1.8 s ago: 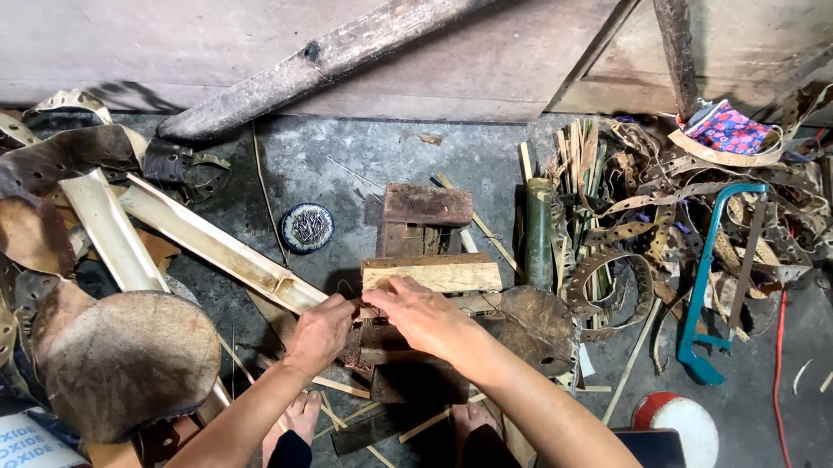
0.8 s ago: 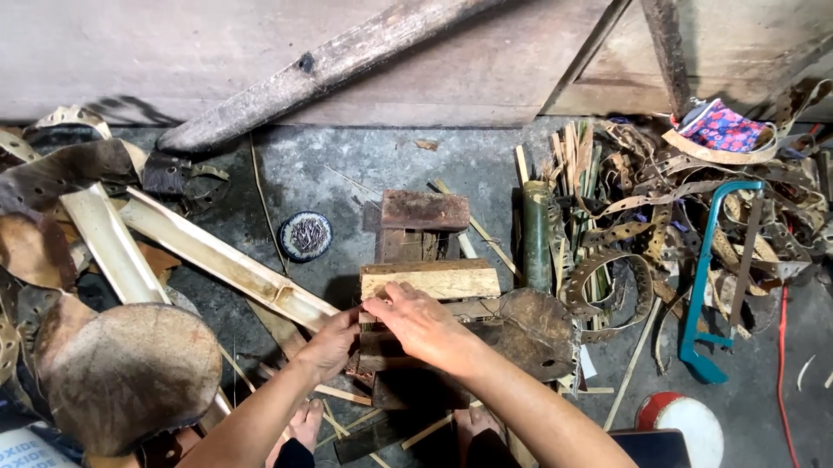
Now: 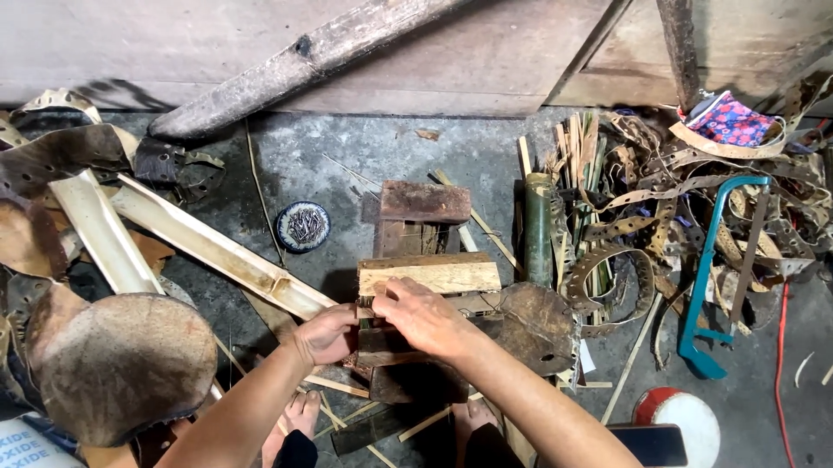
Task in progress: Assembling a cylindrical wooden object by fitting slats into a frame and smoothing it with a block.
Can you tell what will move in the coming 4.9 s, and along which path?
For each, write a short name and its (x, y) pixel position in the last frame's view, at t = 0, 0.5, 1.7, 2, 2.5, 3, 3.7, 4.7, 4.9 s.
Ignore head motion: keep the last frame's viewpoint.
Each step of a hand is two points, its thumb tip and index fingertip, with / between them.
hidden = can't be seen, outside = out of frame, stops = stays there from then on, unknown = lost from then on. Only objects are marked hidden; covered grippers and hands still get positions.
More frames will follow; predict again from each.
left hand: (382, 319)/(378, 319) (363, 314)/(364, 320) (369, 315)/(362, 306) (367, 313)/(364, 310) (364, 311)/(363, 309) (364, 328)/(361, 298) (374, 327)/(373, 312) (379, 307)/(375, 292) (377, 332)/(358, 293)
right hand: (388, 319)/(382, 313) (380, 321)/(370, 327) (389, 319)/(386, 324) (405, 331)/(403, 335) (422, 289)/(412, 288) (373, 276)/(370, 283) (396, 296)/(373, 275) (365, 312)/(374, 320) (367, 303)/(372, 316)

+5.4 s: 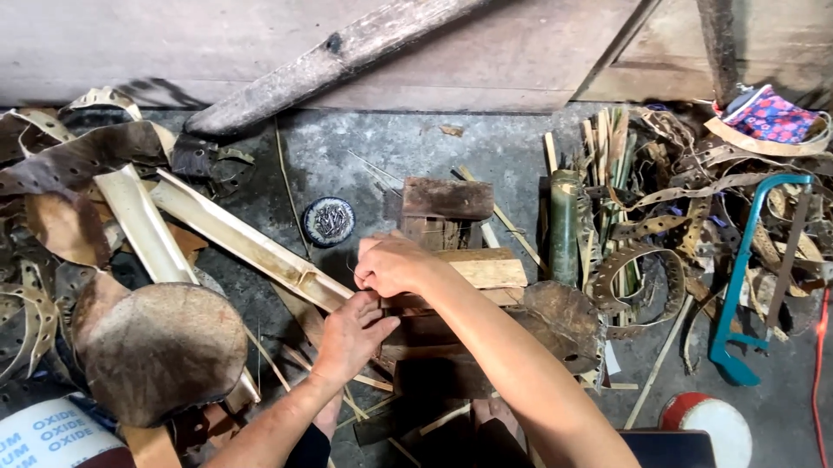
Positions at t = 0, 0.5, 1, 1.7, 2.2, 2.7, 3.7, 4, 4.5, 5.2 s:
thin binding wire: (375, 294) (374, 290) (386, 301) (376, 297) (384, 294) (393, 302) (394, 299) (406, 301) (405, 299) (393, 286)
left hand: (399, 320)/(386, 293) (376, 310)/(371, 279) (374, 299)/(378, 299) (355, 297)/(359, 288) (374, 302)/(374, 289) (414, 320)/(410, 305) (383, 303)/(380, 289) (407, 307)/(397, 293) (391, 298)/(386, 291) (408, 315)/(381, 276)
right hand: (363, 286)/(368, 293) (384, 287)/(378, 280) (397, 277)/(377, 261) (415, 317)/(402, 296) (416, 318)/(403, 298) (422, 315)/(411, 305) (415, 319)/(422, 321) (428, 332)/(435, 334) (421, 298)/(420, 314) (408, 258)/(406, 281)

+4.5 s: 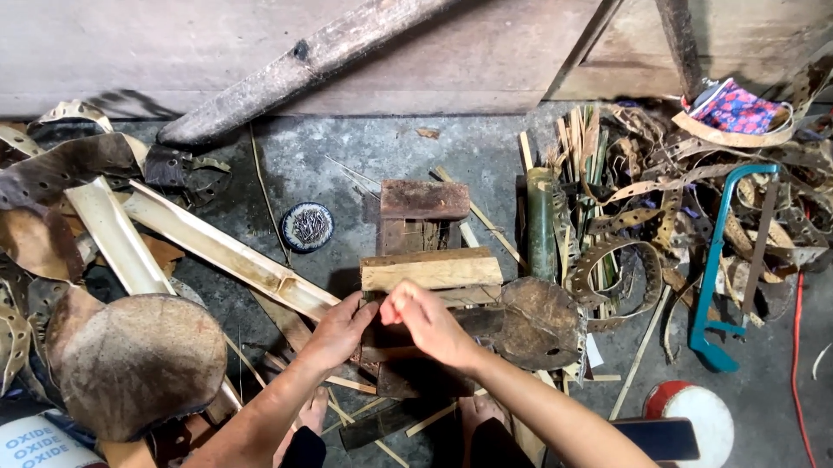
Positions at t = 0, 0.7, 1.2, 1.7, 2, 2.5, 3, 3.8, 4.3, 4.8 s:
thin binding wire: (381, 304) (367, 292) (366, 300) (368, 296) (367, 299) (363, 302) (371, 306) (368, 305) (370, 304) (377, 307)
left hand: (369, 304)/(365, 297) (384, 320)/(358, 283) (375, 311)/(363, 300) (363, 295)/(363, 297) (368, 293)/(358, 296) (356, 299)/(355, 301) (376, 312)/(390, 315) (367, 293)/(394, 312) stops
right hand: (396, 302)/(395, 318) (380, 263)/(379, 286) (360, 264)/(358, 288) (380, 286)/(377, 292) (388, 308)/(381, 306) (390, 309)/(372, 294) (391, 307)/(367, 288) (379, 316)/(384, 316) (388, 328)/(391, 322) (399, 323)/(405, 327)

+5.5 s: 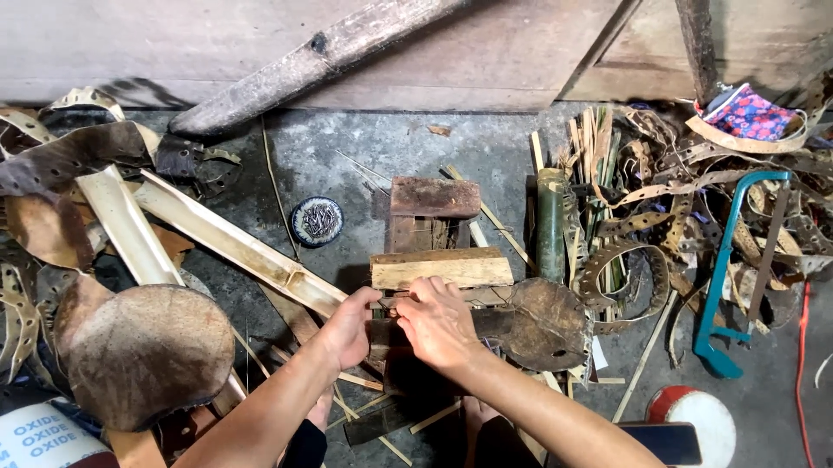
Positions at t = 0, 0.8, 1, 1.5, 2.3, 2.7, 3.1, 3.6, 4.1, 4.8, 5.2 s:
wooden slat drum shell: (437, 306) (436, 304) (435, 305) (421, 300) (458, 279) (443, 302) (432, 292) (444, 299) stops
left hand: (384, 295)/(391, 303) (380, 290)/(397, 300) (389, 271)/(381, 286) (362, 287)/(367, 283) (392, 301)/(401, 294) (361, 270)/(362, 248) (392, 245)/(381, 236) (402, 259)/(410, 265) (420, 253)/(395, 253) (386, 258)/(401, 262) (388, 279)/(412, 278)
right hand: (399, 322)/(408, 320) (387, 302)/(382, 296) (414, 289)/(407, 250) (489, 322)/(491, 292) (462, 328)/(447, 314) (466, 357)/(456, 349) (525, 297)/(506, 281) (500, 300)/(495, 270) (483, 334)/(508, 301) (511, 323)/(518, 284) (504, 299)/(513, 263)

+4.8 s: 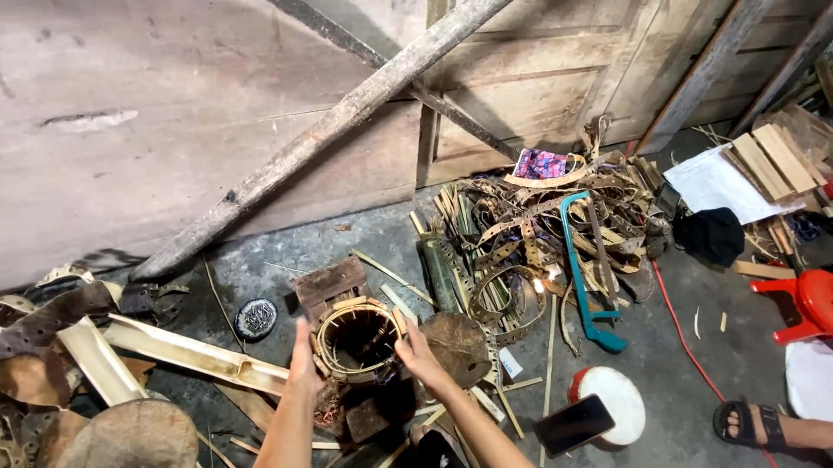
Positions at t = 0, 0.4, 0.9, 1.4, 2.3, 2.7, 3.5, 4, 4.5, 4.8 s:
round brown hide piece with a hole: (454, 350) (454, 350) (454, 350) (454, 350) (449, 352) (458, 349) (349, 353) stops
left hand: (302, 318)/(321, 324) (316, 340)/(336, 335) (304, 359)/(317, 352) (304, 333)/(319, 323) (298, 338)/(289, 329) (376, 323)/(374, 304) (322, 344)/(295, 330) (323, 342)/(299, 331) (335, 336)/(331, 301) (331, 334)/(331, 302)
right hand: (396, 337)/(409, 315) (396, 325)/(403, 302) (388, 321)/(387, 301) (389, 337)/(374, 305) (488, 374)/(495, 358) (498, 363)/(495, 348) (392, 320)/(390, 308) (395, 324)/(393, 315) (394, 321)/(391, 322) (394, 329)/(398, 327)

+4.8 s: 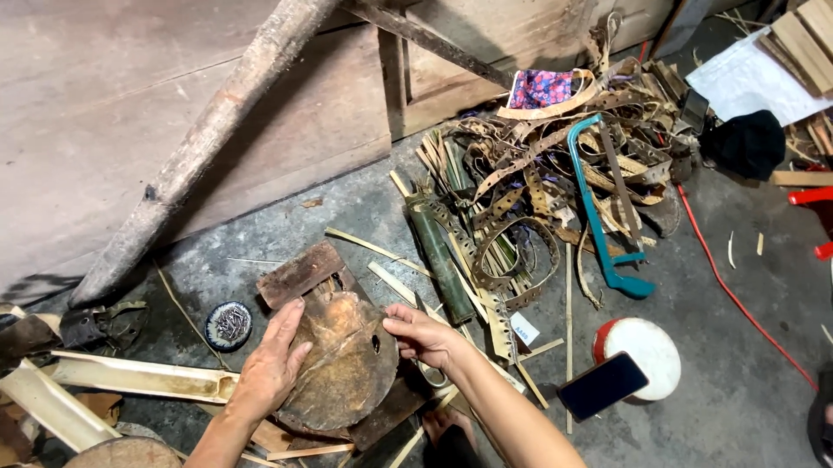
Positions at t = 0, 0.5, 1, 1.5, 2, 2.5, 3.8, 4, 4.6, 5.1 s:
left hand: (307, 344)/(301, 305) (307, 346)/(298, 303) (308, 344)/(300, 305) (322, 346)/(312, 301) (366, 361)/(351, 307) (347, 357)/(311, 304) (286, 338)/(297, 336) (289, 339)/(294, 333) (290, 339)/(294, 338) (285, 344)/(286, 343)
right hand: (382, 325)/(388, 320) (384, 338)/(386, 304) (372, 354)/(385, 312) (371, 353)/(382, 312) (372, 351)/(383, 310) (354, 314)/(345, 296) (359, 321)/(350, 292) (360, 320)/(350, 292) (416, 331)/(412, 344) (391, 349)/(404, 360)

